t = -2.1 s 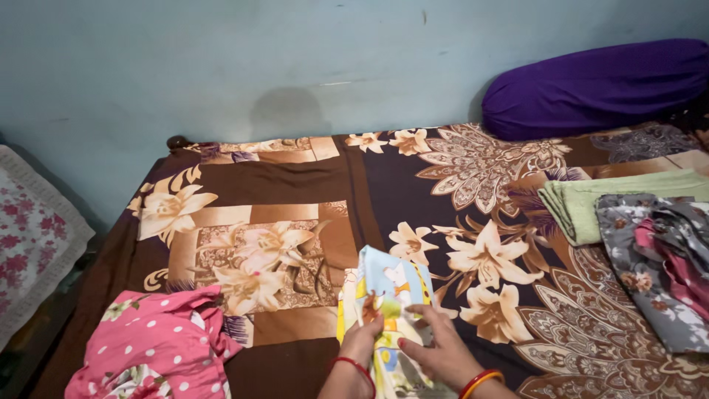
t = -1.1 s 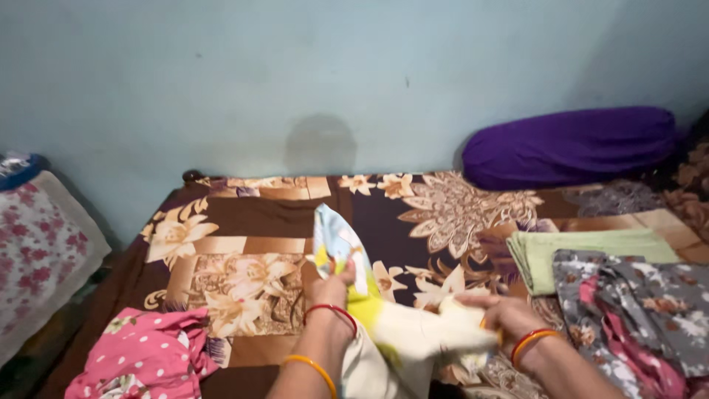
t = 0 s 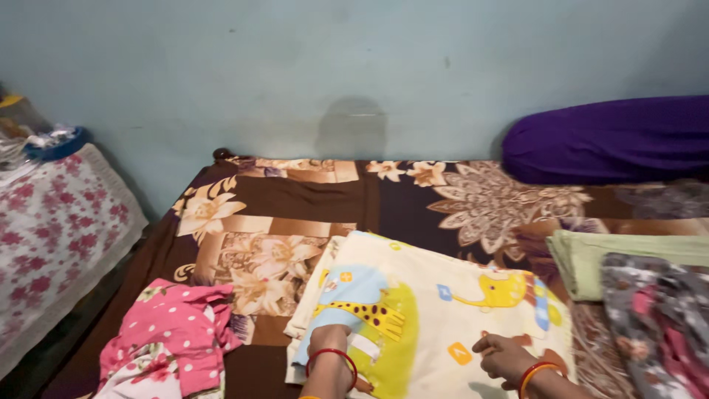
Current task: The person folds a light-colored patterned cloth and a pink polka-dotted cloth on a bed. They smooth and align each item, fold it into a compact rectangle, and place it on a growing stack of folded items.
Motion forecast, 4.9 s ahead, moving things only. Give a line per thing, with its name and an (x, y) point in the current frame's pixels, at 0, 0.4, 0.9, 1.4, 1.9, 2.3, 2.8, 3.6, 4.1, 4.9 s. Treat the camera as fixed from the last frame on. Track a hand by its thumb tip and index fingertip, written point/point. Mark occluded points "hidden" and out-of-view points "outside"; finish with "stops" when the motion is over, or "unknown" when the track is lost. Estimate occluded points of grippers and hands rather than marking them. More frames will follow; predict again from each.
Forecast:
cream cloth with cartoon animal print: (432, 321) (441, 303) (428, 304) (409, 289) (432, 286) (391, 371) outside (484, 367) (470, 384) (468, 384)
left hand: (345, 318)/(337, 320) (326, 332)/(306, 328) (412, 355)/(419, 338) (402, 353)/(422, 350) (307, 274)/(312, 255) (117, 292)/(125, 240) (126, 199)/(177, 195) (350, 354)/(359, 353) outside/(402, 383) outside/(414, 367)
right hand: (485, 366)/(478, 350) (407, 335)/(402, 319) (381, 300)/(411, 264) (500, 298)/(500, 298) (522, 244)/(509, 240) (604, 193)/(592, 201) outside (554, 316)/(531, 305) (531, 393)/(525, 365) (512, 389)/(568, 396)

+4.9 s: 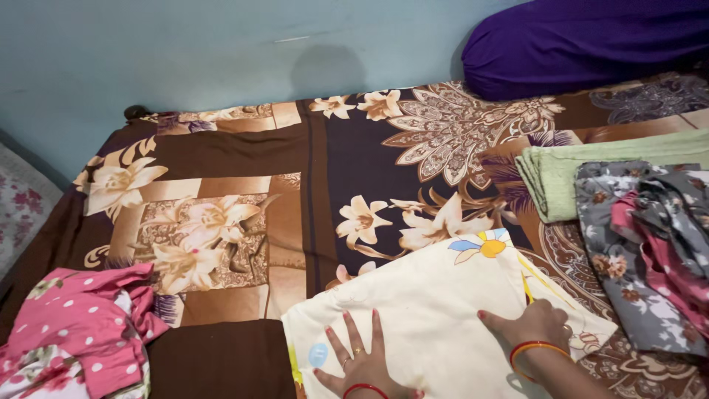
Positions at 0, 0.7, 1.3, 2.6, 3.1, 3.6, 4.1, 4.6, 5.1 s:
cream cloth with cartoon animal print: (432, 321) (428, 320) (454, 331) (447, 317) (448, 329) (451, 273) (421, 290) (438, 319) (430, 317)
left hand: outside/(373, 314) outside/(412, 308) (470, 380)/(432, 305) (435, 370)/(409, 300) (361, 333)/(333, 313) (329, 277)/(328, 263) (296, 321)/(314, 316) (339, 310)/(331, 263) (353, 323)/(356, 288)
right hand: (479, 319)/(536, 315) (481, 349)/(530, 330) (553, 301)/(556, 268) (499, 281)/(557, 285) (497, 315)/(512, 300) (523, 270)/(525, 244) (566, 313)/(535, 278) (527, 360)/(567, 367) (491, 340)/(497, 321)

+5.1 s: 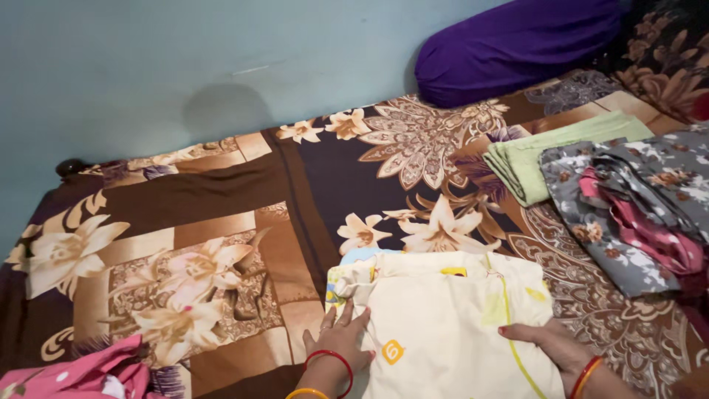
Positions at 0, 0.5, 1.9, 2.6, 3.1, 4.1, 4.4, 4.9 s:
cream cloth with cartoon animal print: (443, 327) (368, 320) (366, 327) (370, 350) (448, 371) outside outside outside
left hand: (370, 352)/(363, 316) (331, 306)/(339, 301) (366, 319)/(357, 282) (360, 324)/(306, 303) (427, 353)/(418, 354) outside outside outside
right hand: (505, 335)/(501, 316) outside/(324, 347) (365, 291)/(355, 265) (397, 322)/(416, 286) (473, 355)/(462, 333) outside outside outside

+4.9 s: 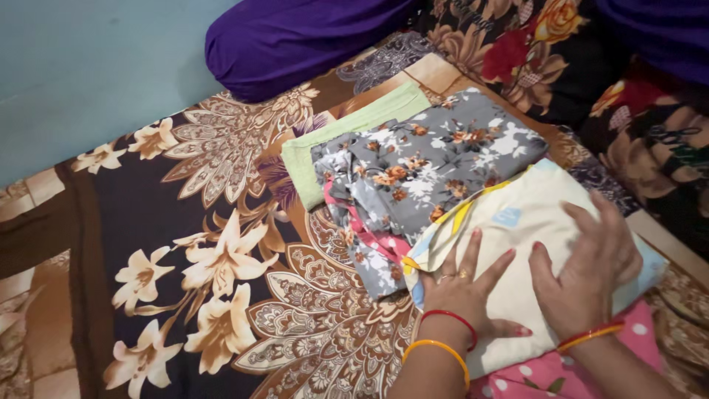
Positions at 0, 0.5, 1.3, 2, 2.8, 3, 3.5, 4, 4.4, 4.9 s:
left hand: (526, 344)/(512, 252) (527, 341)/(508, 249) (420, 326)/(422, 314) outside outside outside unknown
right hand: (537, 256)/(571, 216) (512, 254)/(527, 214) (450, 306)/(455, 276) outside outside outside unknown

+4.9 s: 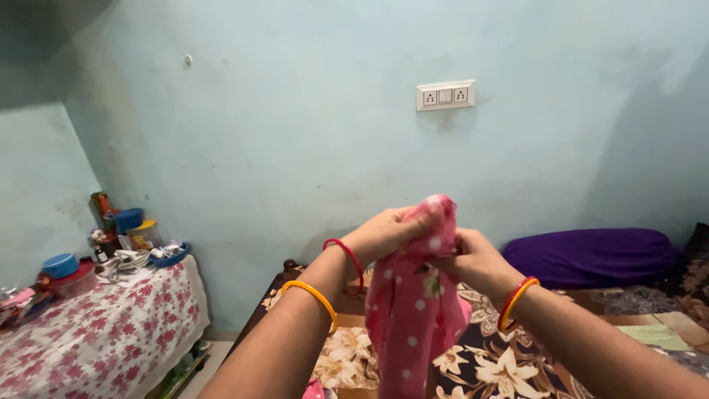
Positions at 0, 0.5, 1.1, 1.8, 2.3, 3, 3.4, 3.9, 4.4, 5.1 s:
pink polka-dot cloth with roses: (415, 299) (467, 281) (491, 314) (458, 335) (518, 278) (526, 287) (547, 277) (533, 285) (543, 263) (532, 289)
left hand: (436, 224)/(445, 215) (408, 183)/(417, 178) (359, 248)/(381, 244) (379, 258)/(380, 279) (407, 246)/(404, 235) (398, 201)/(398, 198) (383, 188)/(384, 193) (391, 206)/(400, 206) (527, 173)/(533, 179) (496, 191)/(505, 193)
right hand: (429, 259)/(422, 249) (465, 256)/(452, 215) (562, 272)/(537, 248) (523, 291)/(503, 296) (603, 219)/(583, 205) (633, 207)/(613, 200) (688, 190)/(663, 200) (629, 200)/(610, 201) (508, 218)/(497, 171) (526, 240)/(522, 216)

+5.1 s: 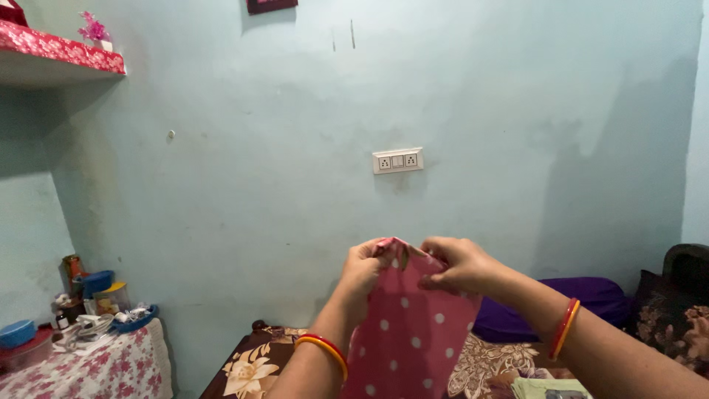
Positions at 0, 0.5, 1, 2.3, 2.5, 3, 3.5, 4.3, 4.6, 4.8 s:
pink polka-dot cloth with roses: (412, 327) (408, 339) (426, 384) outside outside outside outside outside outside outside
left hand: (394, 246)/(403, 248) (369, 271)/(376, 273) (396, 337)/(400, 325) outside outside outside outside outside outside outside
right hand: (426, 287)/(426, 266) (434, 292)/(430, 290) (457, 351)/(457, 342) outside outside outside outside outside outside outside

